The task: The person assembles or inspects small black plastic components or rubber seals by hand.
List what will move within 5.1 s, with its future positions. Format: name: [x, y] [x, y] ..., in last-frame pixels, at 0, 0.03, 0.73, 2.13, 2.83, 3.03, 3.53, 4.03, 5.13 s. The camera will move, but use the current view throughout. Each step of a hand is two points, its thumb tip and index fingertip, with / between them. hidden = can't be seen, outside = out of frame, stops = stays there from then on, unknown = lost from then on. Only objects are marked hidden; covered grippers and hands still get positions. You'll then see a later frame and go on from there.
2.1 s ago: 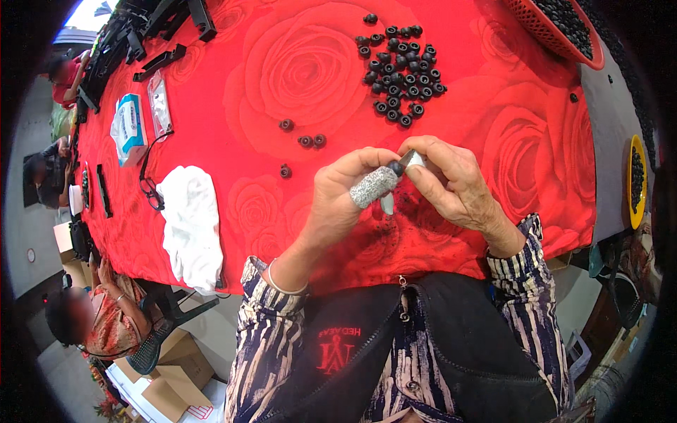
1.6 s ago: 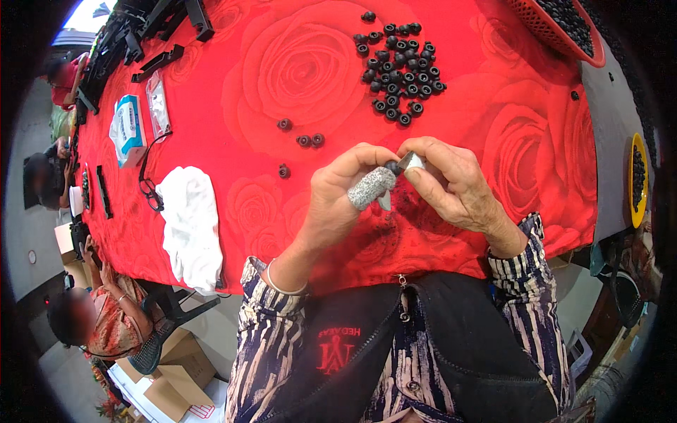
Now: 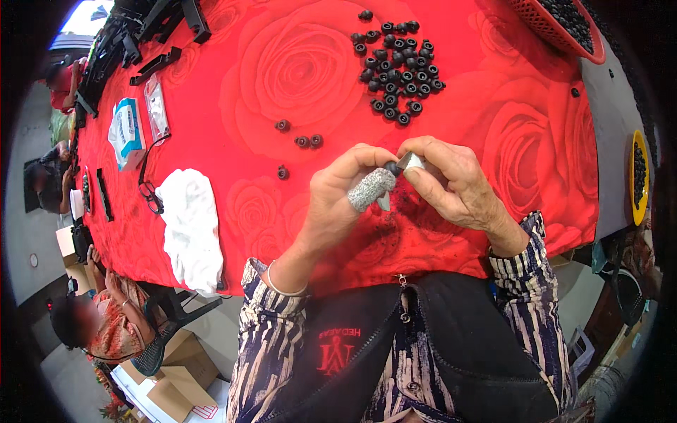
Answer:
small trimming knife with white-wrapped handle: [411, 162] [411, 162] [412, 164] [413, 160] [413, 160] [413, 159] [413, 161] [406, 166] [411, 190]
left hand: [389, 179]/[393, 159] [389, 179]/[393, 160] [387, 180]/[394, 164] [382, 174]/[393, 159] [383, 174]/[392, 157] [383, 175]/[391, 157] [386, 176]/[394, 160] [379, 172]/[383, 154] [372, 158]/[379, 145]
right hand: [412, 174]/[406, 158] [412, 175]/[406, 158] [412, 175]/[406, 160] [413, 174]/[407, 157] [410, 170]/[407, 155] [411, 171]/[407, 158] [410, 173]/[408, 159] [404, 178]/[405, 165] [408, 190]/[395, 151]

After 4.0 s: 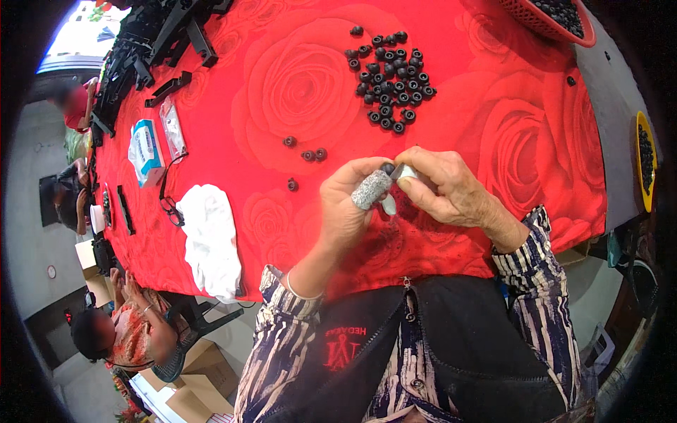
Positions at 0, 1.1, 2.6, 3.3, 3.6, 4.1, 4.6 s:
small trimming knife with white-wrapped handle: [405, 172] [410, 194] [440, 148] [435, 178] [425, 186] [425, 184] [428, 194]
small round black plastic cap: [387, 168] [385, 167] [306, 145] stops
small round black plastic cap: [399, 128] [399, 128] [406, 152] [398, 176] [395, 171] stops
left hand: [381, 179]/[384, 162] [374, 166]/[380, 154] [362, 161]/[354, 146] [385, 172]/[400, 163] [381, 171]/[394, 161] [376, 174]/[385, 160] [381, 176]/[392, 163]
right hand: [403, 184]/[404, 171] [409, 194]/[391, 159] [410, 155]/[404, 145] [402, 175]/[395, 162] [401, 177]/[390, 157] [397, 177]/[385, 153] [401, 181]/[392, 158]

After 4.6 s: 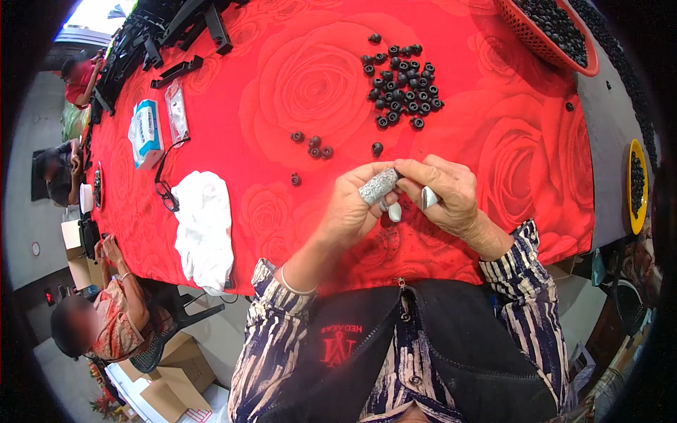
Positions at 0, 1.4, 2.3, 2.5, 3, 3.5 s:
small trimming knife with white-wrapped handle: [428, 198] [409, 166] [407, 167] [408, 168] [412, 169] [418, 193]
right hand: [403, 183]/[399, 161] [413, 176]/[409, 156] [413, 178]/[408, 158] [412, 178]/[407, 158] [416, 178]/[410, 158] [410, 188]/[405, 169]

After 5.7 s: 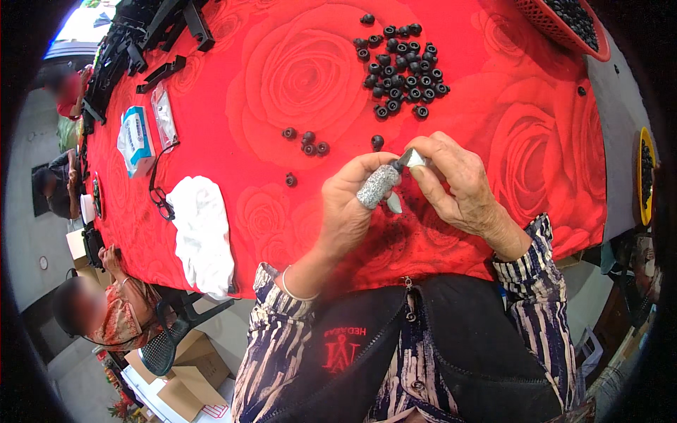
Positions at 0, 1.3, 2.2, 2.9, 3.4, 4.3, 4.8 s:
small trimming knife with white-wrapped handle: hidden [412, 159] [430, 201] [434, 154] [423, 151] [437, 184] [448, 210]
small round black plastic cap: hidden [395, 166] [403, 172] [301, 120] [314, 118] stops
small round black plastic cap: [378, 142] [378, 142] [378, 142] [378, 142] [379, 142] [404, 174] [401, 184]

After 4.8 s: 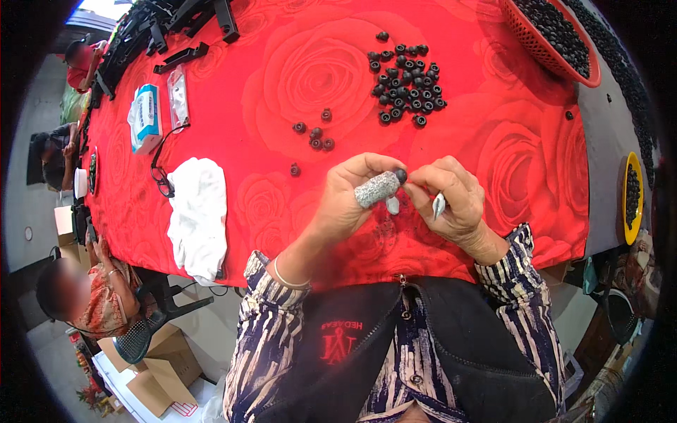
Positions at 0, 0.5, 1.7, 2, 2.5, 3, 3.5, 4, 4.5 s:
small trimming knife with white-wrapped handle: [439, 205] [439, 198] [426, 201] [432, 206] [431, 196] [435, 198] [434, 213] [427, 230] [427, 228]
small round black plastic cap: [400, 176] [399, 172] [404, 186] [407, 194] [405, 191] [408, 195] [403, 185] stops
left hand: [383, 176]/[393, 163] [393, 185]/[394, 161] [385, 177]/[389, 163] [392, 190]/[402, 186] [385, 181]/[405, 184] [392, 188]/[409, 193] [383, 185]/[398, 176] [386, 190]/[402, 178] [387, 186]/[401, 171]
right hand: [406, 187]/[416, 175] [412, 187]/[416, 167] [401, 199]/[407, 171] [404, 205]/[407, 179] [405, 202]/[401, 176] [408, 204]/[401, 183] [404, 197]/[409, 174] [410, 206]/[412, 179] [410, 207]/[414, 180]

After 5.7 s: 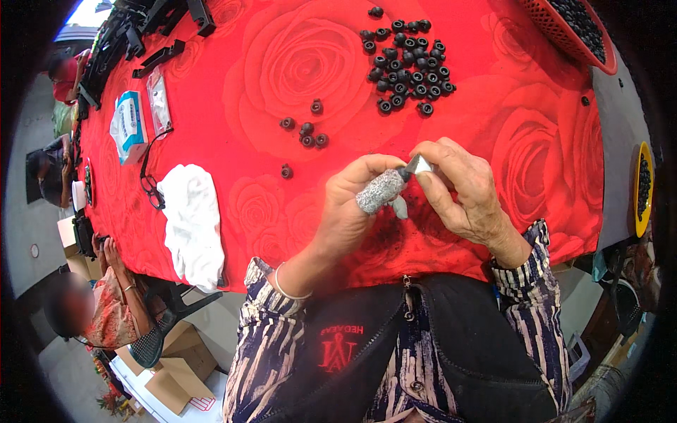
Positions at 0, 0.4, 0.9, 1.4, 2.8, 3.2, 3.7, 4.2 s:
small trimming knife with white-wrapped handle: [420, 165] [418, 164] [415, 164] [412, 170] [425, 190] [430, 196] [462, 123] [425, 124]
small round black plastic cap: [405, 174] [403, 173] [400, 171] [399, 167] [410, 175] [410, 173] [337, 152] [323, 141]
small round black plastic cap: [425, 109] [425, 109] [425, 109] [425, 109] [425, 109] [425, 109] [425, 109] [414, 120]
left hand: [390, 179]/[402, 164] [392, 180]/[401, 166] [390, 179]/[397, 162] [387, 178]/[394, 161] [394, 176]/[408, 173] [391, 170]/[403, 167] [360, 148]/[354, 134] [342, 132]/[333, 121]
right hand: [424, 174]/[420, 153] [421, 174]/[419, 154] [417, 175]/[416, 153] [415, 179]/[414, 158] [417, 194]/[418, 167] [414, 192]/[417, 166] [442, 123]/[450, 104] [409, 125]/[420, 110]

